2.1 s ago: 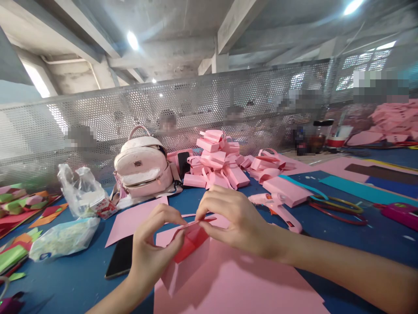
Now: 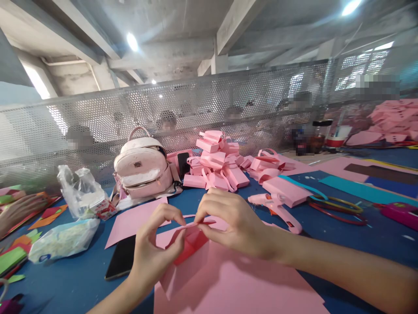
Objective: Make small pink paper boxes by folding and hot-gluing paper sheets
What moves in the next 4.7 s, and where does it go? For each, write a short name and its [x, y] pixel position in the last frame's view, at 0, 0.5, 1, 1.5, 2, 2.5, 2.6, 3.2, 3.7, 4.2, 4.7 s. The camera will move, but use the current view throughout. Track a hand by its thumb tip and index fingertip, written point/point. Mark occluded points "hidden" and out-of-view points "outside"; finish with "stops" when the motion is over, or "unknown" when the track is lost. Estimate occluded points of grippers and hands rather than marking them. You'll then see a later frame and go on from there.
folded pink paper box: [187, 256] [189, 258] [190, 260] [191, 260] [195, 246] [197, 250] [197, 250] [198, 252] [202, 254] [204, 258] [206, 261]
left hand: [180, 226]/[183, 227] [184, 227]/[187, 229] [186, 231]/[190, 232] [185, 232]/[189, 233] [187, 223]/[193, 223] [188, 226]/[195, 221] [188, 226]/[196, 220] [190, 228]/[199, 227] [196, 229]/[205, 238] [195, 235]/[201, 255] [195, 237]/[201, 260]
right hand: [198, 219]/[199, 227] [198, 222]/[197, 229] [197, 225]/[196, 231] [196, 226]/[196, 232] [199, 213]/[199, 218] [196, 220]/[196, 222] [196, 221]/[196, 222] [193, 226]/[192, 227] [190, 225]/[192, 227] [186, 234]/[192, 235] [185, 238]/[188, 238]

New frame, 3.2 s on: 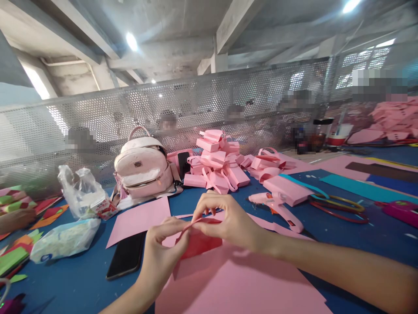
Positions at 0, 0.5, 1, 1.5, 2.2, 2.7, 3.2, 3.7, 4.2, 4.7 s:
folded pink paper box: [199, 251] [203, 253] [205, 257] [207, 261] [206, 259] [204, 248] [200, 238] [191, 224] stops
left hand: [191, 228]/[200, 226] [197, 228]/[206, 237] [196, 234]/[202, 255] [195, 237]/[202, 259] [195, 234]/[200, 254] [194, 224]/[197, 235] [187, 215]/[190, 236] [174, 210]/[182, 218] [173, 210]/[178, 225] [172, 207]/[180, 214]
right hand: [193, 225]/[193, 226] [191, 225]/[193, 226] [187, 233]/[193, 235] [185, 238]/[189, 238] [185, 236]/[187, 233] [205, 187]/[194, 206] [206, 179]/[201, 187] [203, 198]/[202, 203] [201, 202]/[204, 206] [202, 204]/[201, 207]

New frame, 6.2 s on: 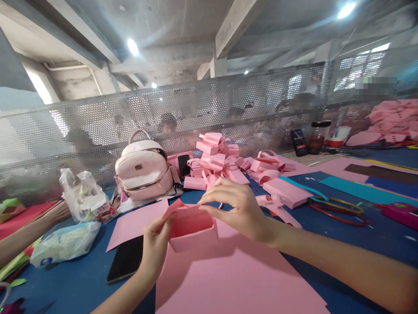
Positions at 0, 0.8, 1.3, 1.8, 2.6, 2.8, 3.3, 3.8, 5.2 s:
left hand: [176, 212]/[183, 220] [177, 215]/[185, 217] [177, 214]/[185, 218] [177, 214]/[184, 215] [178, 217]/[186, 217] [178, 216]/[186, 217] [182, 218]/[189, 221] [182, 216]/[187, 230] [178, 216]/[186, 219]
right hand: [201, 203]/[199, 208] [203, 200]/[203, 204] [202, 201]/[201, 204] [204, 199]/[205, 205] [207, 198]/[206, 206] [204, 198]/[204, 205] [206, 196]/[209, 205] [202, 199]/[204, 204] [205, 194]/[205, 198]

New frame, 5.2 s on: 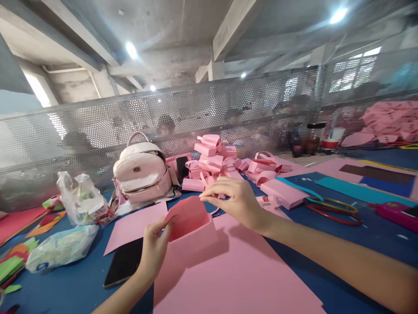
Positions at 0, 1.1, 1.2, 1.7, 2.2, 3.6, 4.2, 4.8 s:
folded pink paper box: [191, 227] [197, 249] [198, 250] [200, 253] [200, 255] [198, 263] [201, 267] [202, 264]
left hand: [176, 217]/[184, 220] [187, 229]/[198, 228] [188, 229]/[198, 229] [188, 233]/[196, 242] [190, 231]/[196, 245] [189, 234]/[191, 258] [189, 238]/[187, 263] [193, 234]/[195, 253]
right hand: [202, 196]/[202, 199] [194, 224]/[194, 224] [194, 223]/[195, 224] [196, 221]/[198, 226] [193, 222]/[192, 225] [192, 215]/[200, 221] [189, 235]/[190, 239] [201, 214]/[205, 219]

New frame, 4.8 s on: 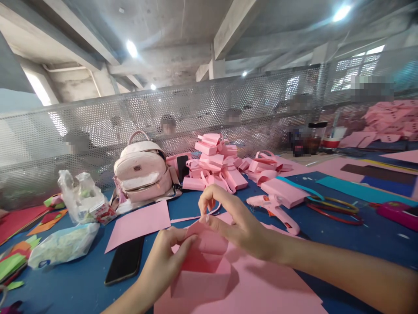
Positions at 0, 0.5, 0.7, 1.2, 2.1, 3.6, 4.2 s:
right hand: [202, 212]/[206, 218] [198, 215]/[201, 224] [199, 210]/[199, 220] [201, 203]/[195, 212] [210, 216]/[208, 228] [196, 214]/[198, 225] [202, 214]/[224, 226]

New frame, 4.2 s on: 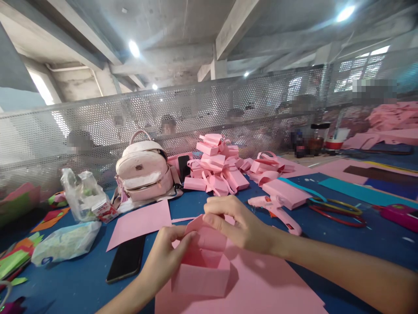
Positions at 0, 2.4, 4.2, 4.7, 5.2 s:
folded pink paper box: [202, 258] [203, 242] [215, 251] [216, 253] [224, 253]
left hand: [195, 229]/[195, 248] [195, 223]/[187, 246] [201, 232]/[193, 258] [204, 239]/[205, 268] [215, 258]/[219, 261]
right hand: [204, 214]/[226, 226] outside [218, 234]/[236, 252] [219, 235]/[226, 253] [218, 234]/[224, 256]

